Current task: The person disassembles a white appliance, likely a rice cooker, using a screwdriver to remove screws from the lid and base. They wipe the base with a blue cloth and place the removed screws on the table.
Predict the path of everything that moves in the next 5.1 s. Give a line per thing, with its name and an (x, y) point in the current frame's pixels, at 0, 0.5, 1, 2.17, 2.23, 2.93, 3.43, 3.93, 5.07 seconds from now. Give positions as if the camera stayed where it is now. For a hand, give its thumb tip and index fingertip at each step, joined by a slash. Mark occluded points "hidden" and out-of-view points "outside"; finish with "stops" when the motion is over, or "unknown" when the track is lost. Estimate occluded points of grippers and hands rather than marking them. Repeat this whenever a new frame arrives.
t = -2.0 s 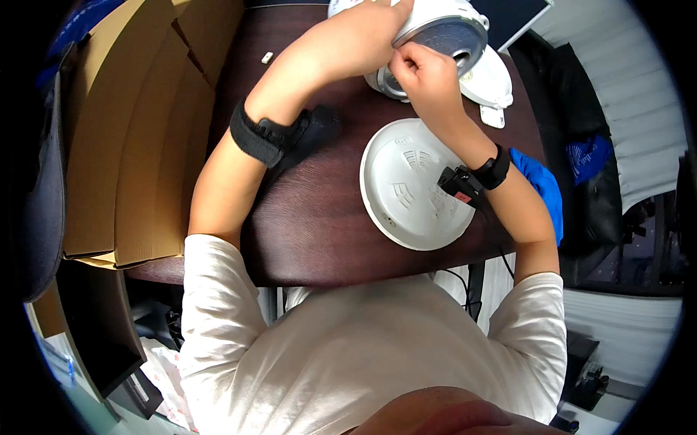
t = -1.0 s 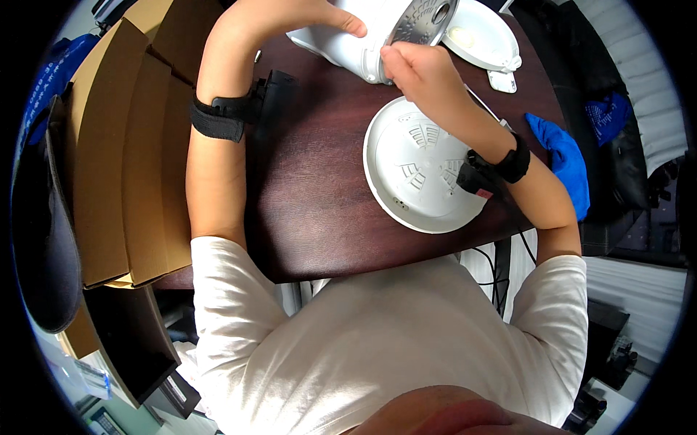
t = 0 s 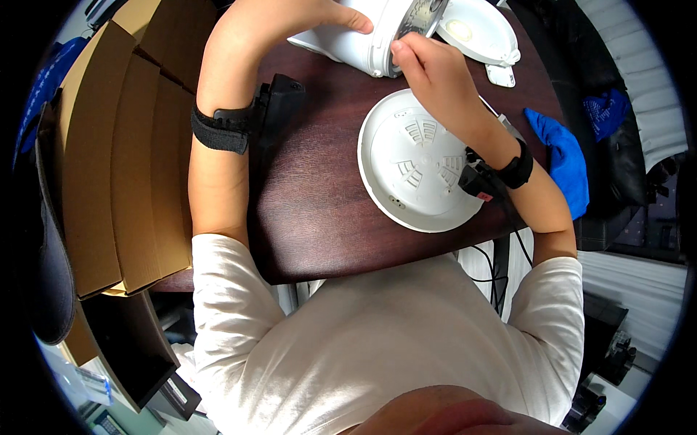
white rice cooker body: (368, 30) hidden hidden (381, 22) (387, 19) (381, 15) (383, 20) stops
gray-handled screwdriver: (501, 117) (501, 117) (501, 117) (501, 117) (501, 117) (510, 104) (480, 89) (477, 86) (449, 88)
right hand: (392, 52)/(402, 58) (389, 52)/(401, 54) (392, 55)/(402, 53) (470, 86)/(482, 84) (494, 100)/(505, 97) (501, 123)/(507, 111) (474, 114)/(477, 94) (474, 110)/(471, 97) (454, 118)/(456, 109)

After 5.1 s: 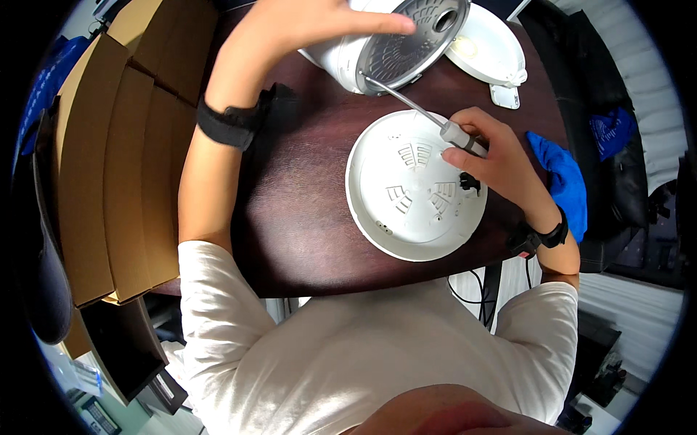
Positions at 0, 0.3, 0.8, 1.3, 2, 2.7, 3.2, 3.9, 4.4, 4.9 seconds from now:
white rice cooker body: (376, 41) (383, 40) (388, 33) (388, 40) stops
gray-handled screwdriver: (438, 123) (447, 124) (459, 145) (473, 124) (477, 106) (477, 105) (478, 104) (476, 105) (459, 123) (457, 150)
left hand: (405, 28)/outside (427, 10)/outside outside (439, 10)/outside (442, 12)/outside (438, 13)/outside (438, 13)/outside (440, 14)/outside (435, 10)/outside (426, 10)/outside
right hand: (449, 145)/(451, 135) (453, 146)/(460, 131) (473, 139)/(444, 163) (478, 145)/(485, 120) (485, 128)/(488, 99) (485, 126)/(488, 97) (484, 125)/(488, 96) (483, 126)/(487, 97) (464, 143)/(462, 132) (468, 151)/(439, 178)

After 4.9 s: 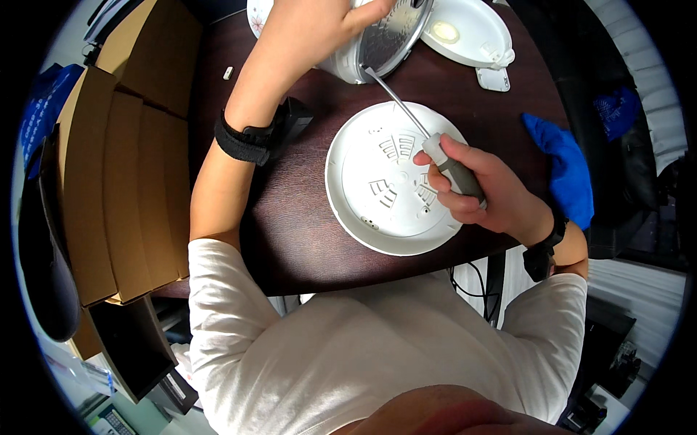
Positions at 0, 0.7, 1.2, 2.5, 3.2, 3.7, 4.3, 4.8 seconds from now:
gray-handled screwdriver: (429, 139) (441, 105) (447, 99) (433, 113) (446, 98) (449, 93) (445, 98) (418, 103)
right hand: (445, 138)/(418, 169) (453, 126)/(458, 101) (461, 119)/(464, 92) (442, 132)/(439, 141) (456, 121)/(463, 92) (462, 115)/(466, 88) (454, 118)/(460, 96) (427, 121)/(427, 126)

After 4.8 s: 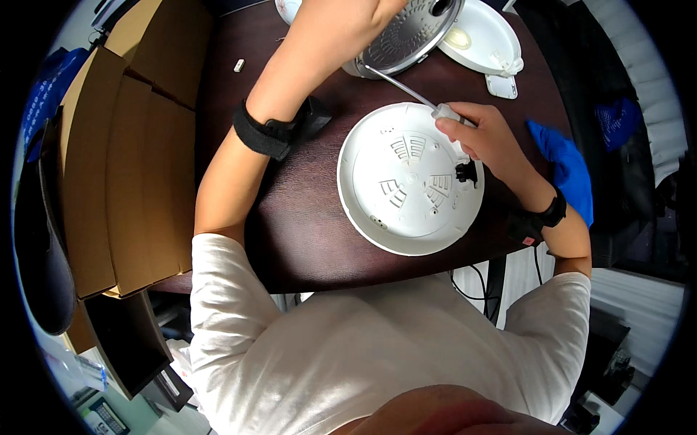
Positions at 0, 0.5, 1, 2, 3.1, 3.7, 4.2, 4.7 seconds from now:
gray-handled screwdriver: (430, 105) (431, 110) (451, 112) (466, 82) (458, 83) (452, 105) (457, 110) (458, 104)
left hand: outside (410, 6)/outside outside outside outside unknown
right hand: (440, 123)/(438, 128) (440, 129)/(442, 122) (459, 123)/(452, 135) (477, 102)/(484, 77) (466, 104)/(473, 82) (460, 117)/(446, 127) (470, 106)/(447, 132) (468, 119)/(460, 127)

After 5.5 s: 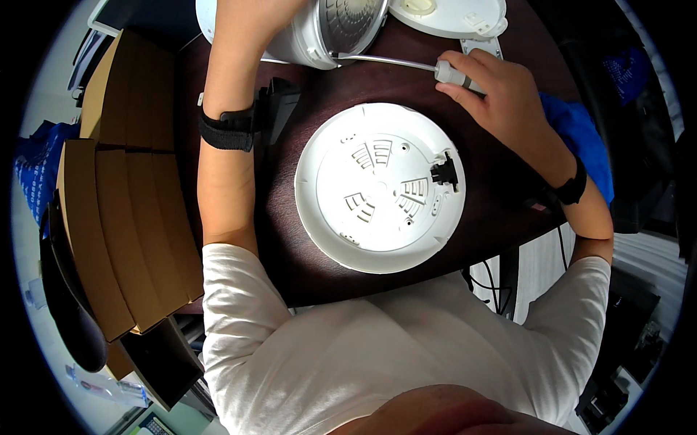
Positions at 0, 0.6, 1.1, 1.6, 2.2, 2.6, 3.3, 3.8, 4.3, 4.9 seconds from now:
white rice cooker body: (305, 28) (306, 31) outside (296, 5) (303, 11) (301, 11) (278, 4) (224, 23) (212, 45) (210, 56)
gray-handled screwdriver: (427, 67) (424, 70) (407, 73) (402, 78) (436, 32) outside (521, 20) (509, 111) (508, 112) (532, 55)
left hand: outside outside outside outside (294, 6)/outside (300, 8)/outside outside (150, 27)/(163, 35) (140, 41)/(156, 52) (139, 54)/(154, 61)
right hand: (442, 90)/(445, 58) (435, 89)/(437, 74) (422, 92)/(427, 85) (414, 96)/(419, 88) (438, 46)/(439, 48) (470, 11)/(460, 22) (526, 33)/(522, 51) (515, 124)/(521, 115) (515, 124)/(523, 115) (513, 50)/(519, 63)

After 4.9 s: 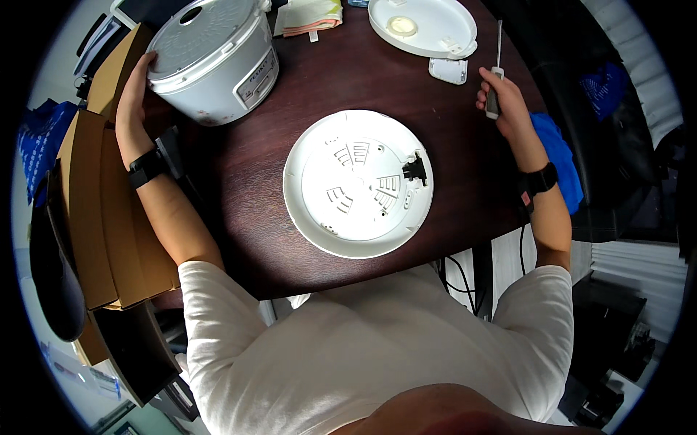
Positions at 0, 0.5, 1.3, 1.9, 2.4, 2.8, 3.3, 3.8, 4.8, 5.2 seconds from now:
white rice cooker body: (213, 61) (216, 61) (210, 60) (217, 83) (215, 88) (205, 82) (208, 58) stops
gray-handled screwdriver: (498, 71) (481, 66) (455, 80) (462, 82) (464, 79) (459, 82) (468, 106) (472, 112) (471, 116) (476, 120)
small white plastic hinge cover: (448, 71) (447, 71) (432, 96) stops
left hand: (152, 48)/(162, 59) (143, 47)/(150, 59) (124, 48)/(134, 51) (198, 77)/(171, 39) (187, 89)/(171, 59) (185, 80)/(172, 51) (345, 102)/(348, 86) (335, 93)/(340, 81) (316, 128)/(312, 112) (314, 126)/(310, 110)
right hand: (480, 67)/(485, 78) (463, 73)/(469, 81) (448, 95)/(457, 107) (455, 96)/(462, 105) (457, 93)/(464, 102) (450, 97)/(461, 104) (468, 115)/(479, 115) (473, 121)/(485, 119) (472, 125)/(483, 124) (476, 128)/(486, 127)

